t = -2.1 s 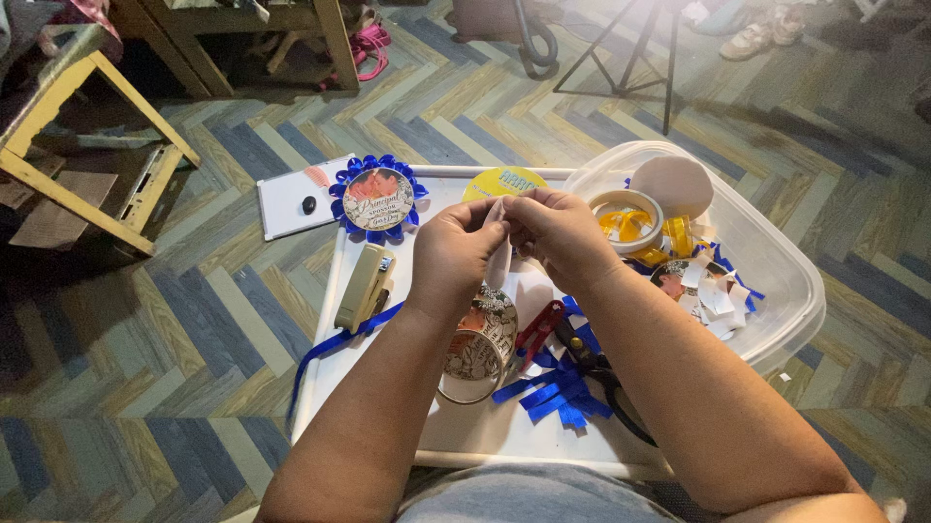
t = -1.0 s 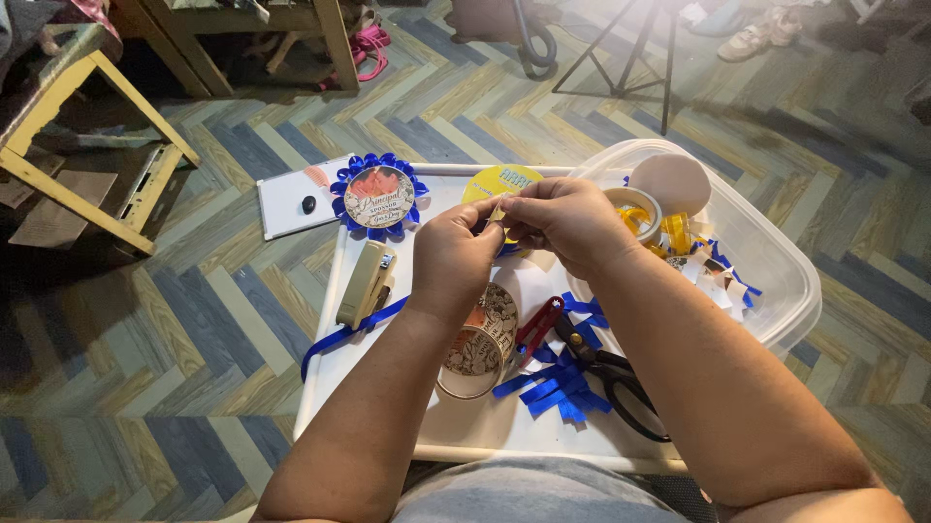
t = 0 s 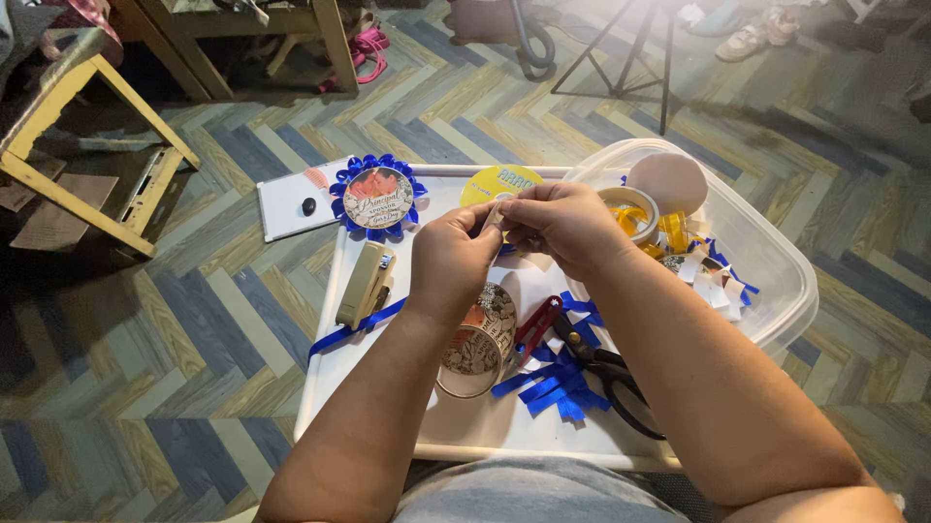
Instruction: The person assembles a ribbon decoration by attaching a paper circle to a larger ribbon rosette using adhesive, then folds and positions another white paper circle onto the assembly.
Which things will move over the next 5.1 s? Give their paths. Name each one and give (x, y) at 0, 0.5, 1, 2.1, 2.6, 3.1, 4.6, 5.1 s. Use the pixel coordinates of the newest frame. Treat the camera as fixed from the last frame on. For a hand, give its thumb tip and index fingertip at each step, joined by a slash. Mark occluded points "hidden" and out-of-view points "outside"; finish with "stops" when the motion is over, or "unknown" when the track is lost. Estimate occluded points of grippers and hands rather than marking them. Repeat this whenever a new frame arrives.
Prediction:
white paper circle: (495, 232) (500, 248) (499, 252) (498, 252) (495, 251) (497, 252) (493, 252) (491, 245)
left hand: (502, 215)/(503, 203) (506, 220)/(507, 206) (502, 217)/(507, 206) (493, 223)/(506, 205) (493, 225)/(506, 208) (495, 224)/(506, 211) (496, 223)/(506, 212) (478, 224)/(490, 204)

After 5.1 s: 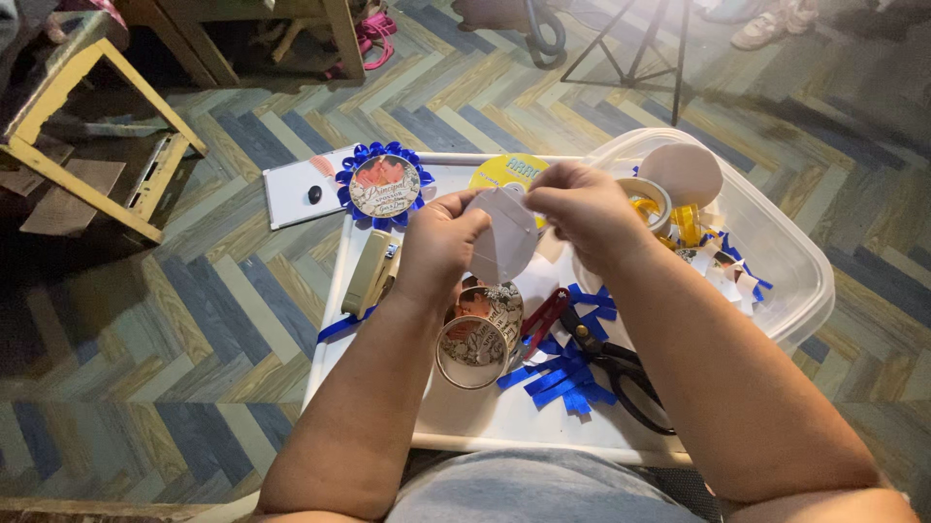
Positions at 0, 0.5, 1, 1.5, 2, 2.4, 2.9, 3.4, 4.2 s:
white paper circle: (500, 235) (507, 239) (498, 236) (494, 232) (504, 269) (507, 260) (509, 249) (507, 245) (510, 241)
left hand: (487, 213)/(499, 194) (490, 200)/(491, 194) (463, 202)/(471, 198) (458, 205)/(461, 198) (486, 228)/(467, 201) (485, 235)/(489, 229) (493, 223)/(503, 216) (500, 223)/(512, 214) (500, 219)/(510, 211)
right hand: (526, 199)/(527, 194) (520, 218)/(520, 192) (519, 224)/(508, 214) (536, 196)/(506, 205) (517, 230)/(509, 235) (516, 206)/(506, 194) (506, 217)/(507, 232) (505, 211)/(508, 227) (508, 204)/(507, 219)

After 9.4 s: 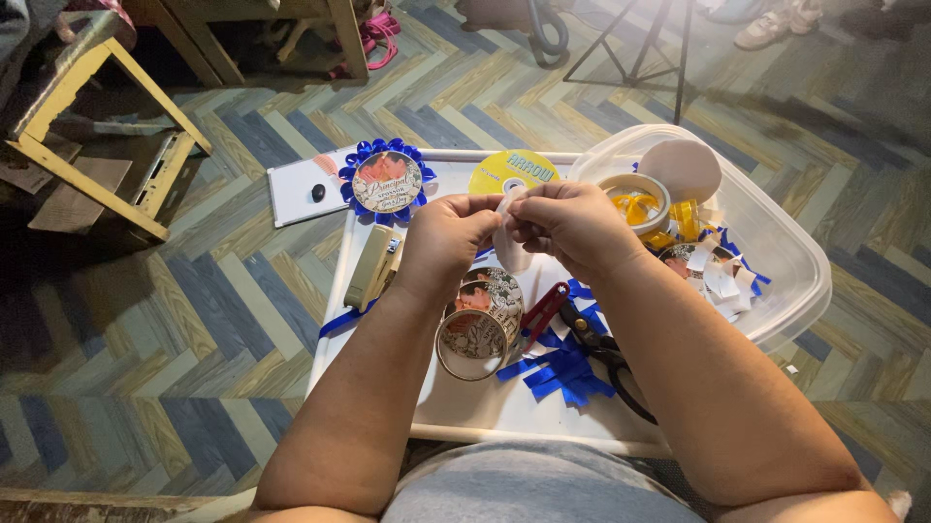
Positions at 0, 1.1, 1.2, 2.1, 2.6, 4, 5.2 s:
white paper circle: (512, 232) (528, 227) (525, 230) (518, 232) (524, 226) (518, 187) (518, 187)
left hand: (499, 213)/(508, 201) (491, 208)/(495, 199) (491, 203)/(497, 199) (485, 202)/(477, 183) (480, 192)/(471, 174) (505, 220)/(496, 222) (502, 218)/(499, 219)
right hand: (519, 205)/(518, 210) (536, 220)/(556, 179) (527, 229)/(544, 186) (529, 228)/(529, 192) (534, 224)/(540, 189) (528, 222)/(516, 227) (529, 220)/(517, 226)

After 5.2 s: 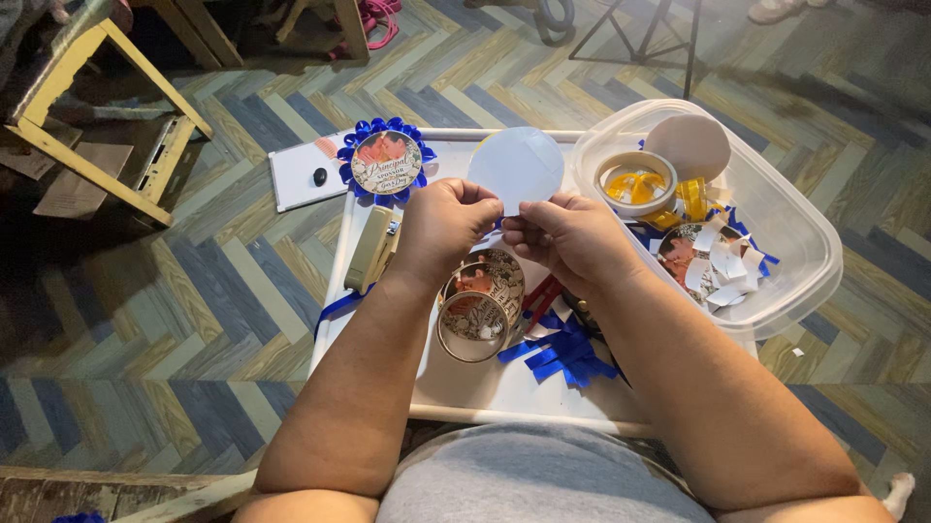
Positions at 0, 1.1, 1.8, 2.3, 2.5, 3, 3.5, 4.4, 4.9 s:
white paper circle: (516, 170) (520, 173) (529, 169) (521, 166) (517, 166) (514, 181) (543, 159) (628, 84) (581, 128)
white tape backing strip: hidden hidden hidden hidden hidden (458, 194) (436, 203) hidden hidden
left hand: (499, 202)/(496, 203) (499, 204)/(499, 203) (503, 207)/(495, 213) (499, 216)/(492, 222) (508, 214)/(492, 216) (442, 196)/(437, 195) (438, 217)/(434, 215) (646, 222)/(645, 195) (506, 149)/(516, 149)
right hand: (528, 204)/(516, 210) (528, 206)/(515, 211) (523, 203)/(510, 210) (516, 206)/(508, 218) (517, 207)/(507, 217) (537, 208)/(522, 210) (564, 189)/(553, 196) (649, 129)/(626, 132) (619, 156)/(601, 161)

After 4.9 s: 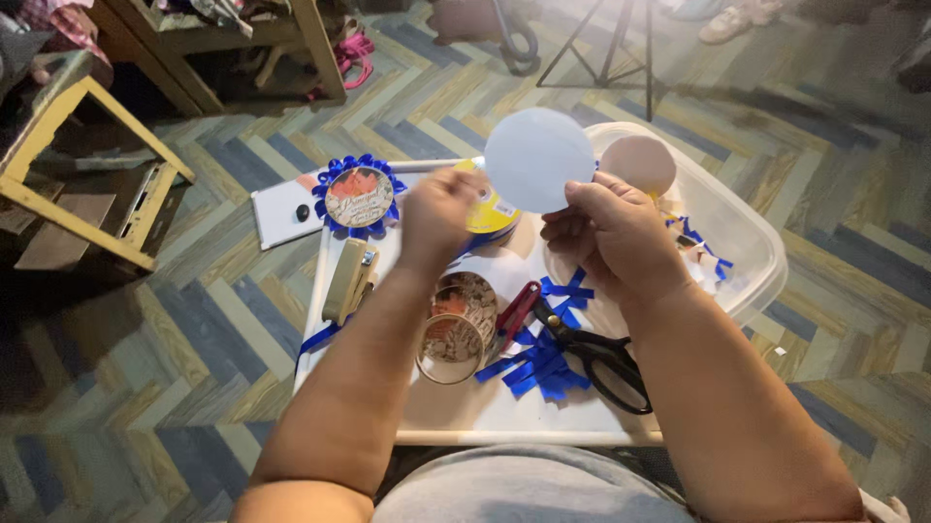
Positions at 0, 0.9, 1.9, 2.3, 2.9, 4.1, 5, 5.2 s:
white paper circle: (538, 160) (461, 211) (470, 190) (463, 206) (463, 207) (465, 204) stops
left hand: (471, 181)/(482, 180) (453, 198)/(450, 179) (462, 210)/(466, 198) (480, 232)/(487, 243) stops
right hand: (576, 184)/(560, 189) (491, 236)/(483, 246) (518, 203)/(517, 203) (509, 220)/(518, 209) (499, 235)/(508, 231) (500, 236)/(505, 234) (503, 237)/(506, 235) (504, 245)/(503, 239)

